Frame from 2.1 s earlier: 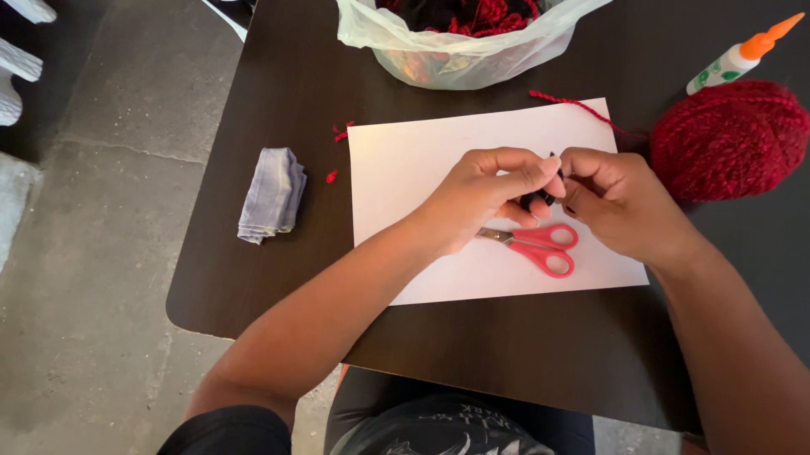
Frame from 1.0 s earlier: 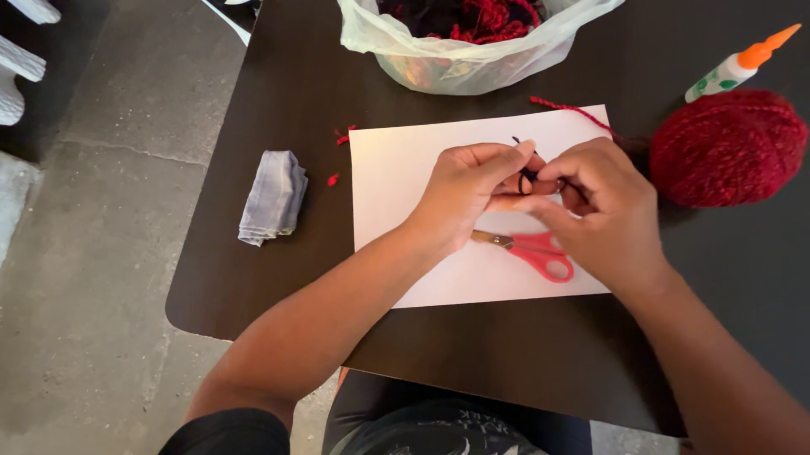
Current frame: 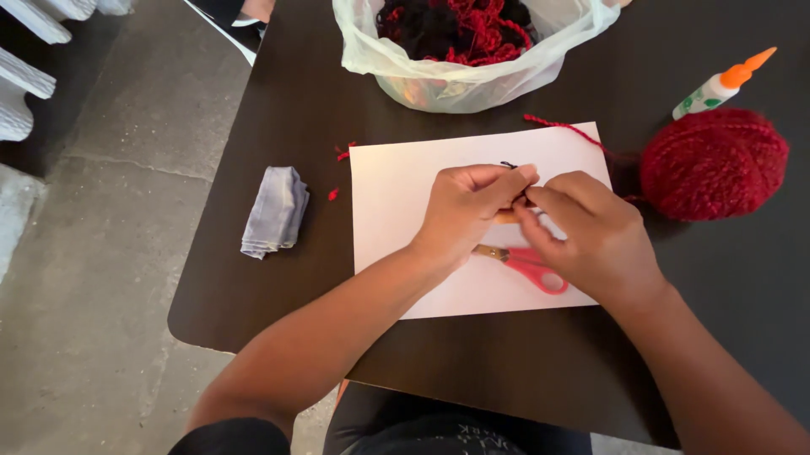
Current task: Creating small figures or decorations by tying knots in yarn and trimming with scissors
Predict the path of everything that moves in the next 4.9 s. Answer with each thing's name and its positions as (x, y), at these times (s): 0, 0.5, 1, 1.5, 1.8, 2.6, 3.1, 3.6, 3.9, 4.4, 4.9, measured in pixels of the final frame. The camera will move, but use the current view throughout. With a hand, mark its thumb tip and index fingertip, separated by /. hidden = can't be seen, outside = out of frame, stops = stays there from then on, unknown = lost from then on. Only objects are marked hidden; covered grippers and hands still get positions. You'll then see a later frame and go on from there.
black yarn bundle: (523, 196) (518, 196) (525, 194) (524, 189) (517, 184) (510, 207) (489, 169) (506, 187) (525, 209) (533, 217) (540, 215)
small black yarn ball: (565, 212) (566, 207) (566, 202) (594, 220) (597, 202) hidden hidden hidden hidden hidden hidden
left hand: (530, 171)/(533, 183) (525, 177)/(526, 192) (535, 167)/(533, 181) (523, 158)/(531, 184) (514, 157)/(519, 183) (528, 183)/(528, 207) (496, 143)/(506, 164) (509, 157)/(519, 180) (533, 179)/(541, 204) (543, 189)/(557, 210) (543, 192)/(557, 213)
right hand: (526, 196)/(528, 193) (542, 196)/(536, 201) (557, 181)/(547, 189) (558, 188)/(566, 188) (551, 191)/(548, 195) (561, 188)/(554, 198) (560, 185)/(547, 186) (564, 180)/(559, 194) (568, 194)/(563, 213) (552, 211)/(567, 233) (551, 216)/(542, 223)

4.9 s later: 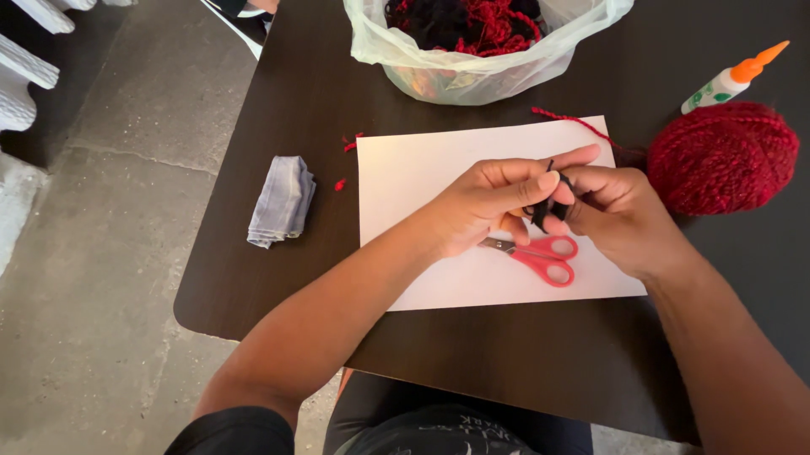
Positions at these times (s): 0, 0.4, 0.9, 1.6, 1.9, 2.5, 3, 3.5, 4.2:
black yarn bundle: (548, 207) (550, 188) (541, 179) (543, 193) (545, 182) (530, 177) (515, 166) (494, 150) (479, 134)
pink-handled scissors: (530, 253) (530, 253) (530, 253) (530, 253) (530, 253) (530, 253) (530, 253) (530, 253) (509, 250)
left hand: (553, 182)/(566, 204) (541, 171)/(567, 175) (536, 156)/(561, 157) (548, 160)/(551, 187) (553, 186)/(539, 201) (540, 170)/(535, 178) (527, 162)/(494, 180) (505, 143)/(462, 164) (489, 130)/(449, 149)
right hand: (558, 209)/(549, 215) (583, 183)/(559, 186) (580, 164)/(565, 158) (561, 175)/(558, 182) (580, 165)/(577, 175) (570, 171)/(557, 183) (585, 172)/(596, 171) (559, 269)/(573, 269) (530, 285)/(537, 290)

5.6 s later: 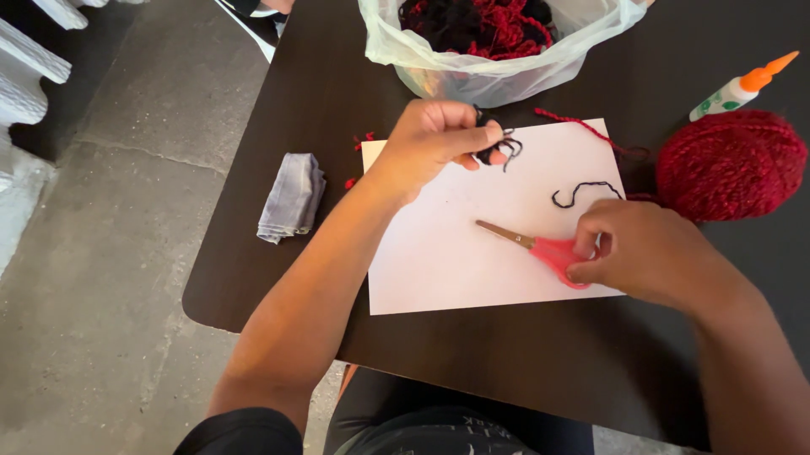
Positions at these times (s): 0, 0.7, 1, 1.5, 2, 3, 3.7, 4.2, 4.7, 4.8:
black yarn bundle: (489, 139) (537, 181) (540, 181) (538, 179) (540, 165) (546, 161) stops
left hand: (499, 130)/(466, 149) (552, 178)/(528, 195) (553, 181)/(528, 200) (547, 164)/(559, 176) (548, 158)/(554, 175) (550, 156)/(562, 167) (558, 172)/(514, 191) (558, 165)/(542, 188) (559, 173)/(553, 189) (556, 170)/(556, 185)
right hand: (576, 274)/(591, 271) (566, 180)/(561, 185) (567, 185)/(570, 191) (571, 185)/(572, 189) (565, 177)/(561, 186) (595, 189)/(578, 169) (580, 169)/(577, 190) (580, 171)/(578, 174) (574, 177)/(570, 186) (578, 173)/(574, 183)

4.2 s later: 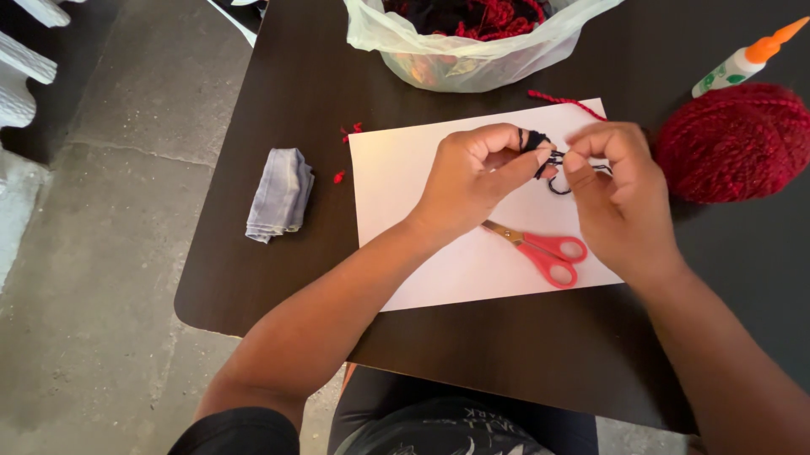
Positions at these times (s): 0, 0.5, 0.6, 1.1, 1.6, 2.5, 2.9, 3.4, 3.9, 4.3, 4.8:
black yarn bundle: (538, 152) (544, 154) (542, 154) (537, 155) (539, 159) (528, 173) (530, 173) (530, 175) (533, 169) (533, 164) (525, 159)
left hand: (550, 153)/(535, 176) (551, 160)/(546, 177) (549, 158)/(549, 173) (549, 160)/(518, 177) (548, 166)/(529, 178) (547, 164)/(522, 185) (545, 164)/(515, 185) (549, 168)/(516, 184) (547, 164)/(526, 182) (546, 160)/(522, 182) (537, 150)/(512, 177)
right hand: (575, 157)/(573, 160) (570, 162)/(566, 172) (573, 158)/(570, 169) (571, 164)/(573, 176) (568, 163)/(569, 176) (567, 157)/(568, 178) (565, 163)/(574, 190) (577, 169)/(567, 180) (559, 180)/(565, 181) (591, 153)/(597, 161) (537, 189)/(545, 154)

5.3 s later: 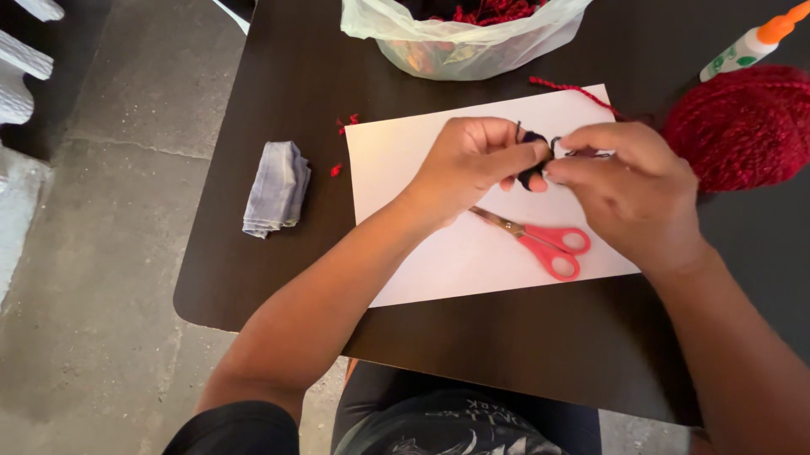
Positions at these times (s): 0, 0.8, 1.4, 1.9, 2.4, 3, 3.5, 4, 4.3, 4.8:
black yarn bundle: (533, 158) (529, 153) (517, 150) (542, 183) (546, 190) (548, 172) (553, 163) (563, 180) (576, 139) (571, 168)
left hand: (546, 149)/(530, 171) (543, 143)/(533, 170) (531, 125)/(535, 149) (529, 188)/(537, 196) (544, 197)/(551, 190) (536, 180)/(555, 165) (531, 174)/(553, 164) (543, 193)/(510, 152) (569, 179)/(555, 153) (544, 183)/(552, 176)
right hand: (563, 154)/(554, 171) (555, 172)/(549, 152) (602, 157)/(590, 179) (568, 172)/(546, 144) (560, 161)/(560, 163) (581, 167)/(562, 136) (573, 196)/(560, 164) (567, 205)/(550, 177) (577, 161)/(574, 141) (562, 185)/(560, 153)

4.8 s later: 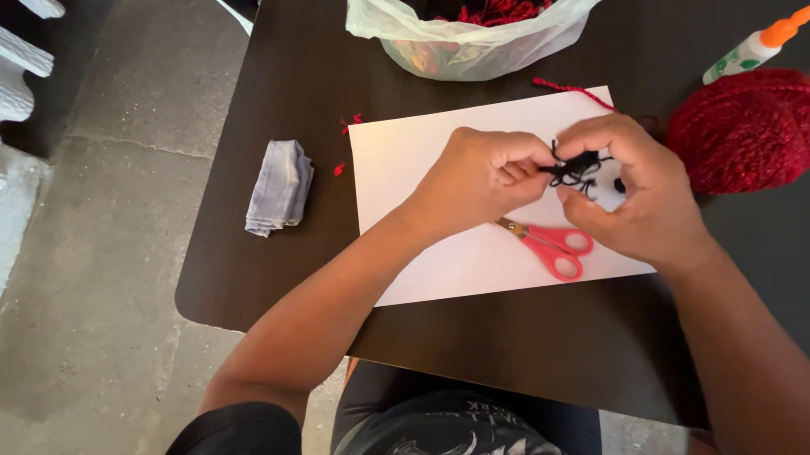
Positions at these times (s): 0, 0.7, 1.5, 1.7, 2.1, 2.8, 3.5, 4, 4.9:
black yarn bundle: (572, 168) (578, 173) (576, 183) (577, 186) (572, 189) (559, 148) (542, 148) (546, 152) (528, 143)
left hand: (546, 183)/(553, 176) (555, 178)/(570, 154) (540, 179)/(541, 178) (538, 183)/(536, 187) (530, 185)/(533, 191) (528, 160)/(520, 167) (531, 167)/(540, 146) (560, 167)/(557, 174) (524, 157)/(512, 163)
right hand: (563, 185)/(562, 153) (565, 181)/(576, 162) (561, 185)/(564, 175) (559, 188)/(565, 181) (566, 190)/(569, 188) (584, 158)/(577, 125) (550, 165)/(545, 169) (551, 166)/(554, 183) (555, 170)/(559, 189)

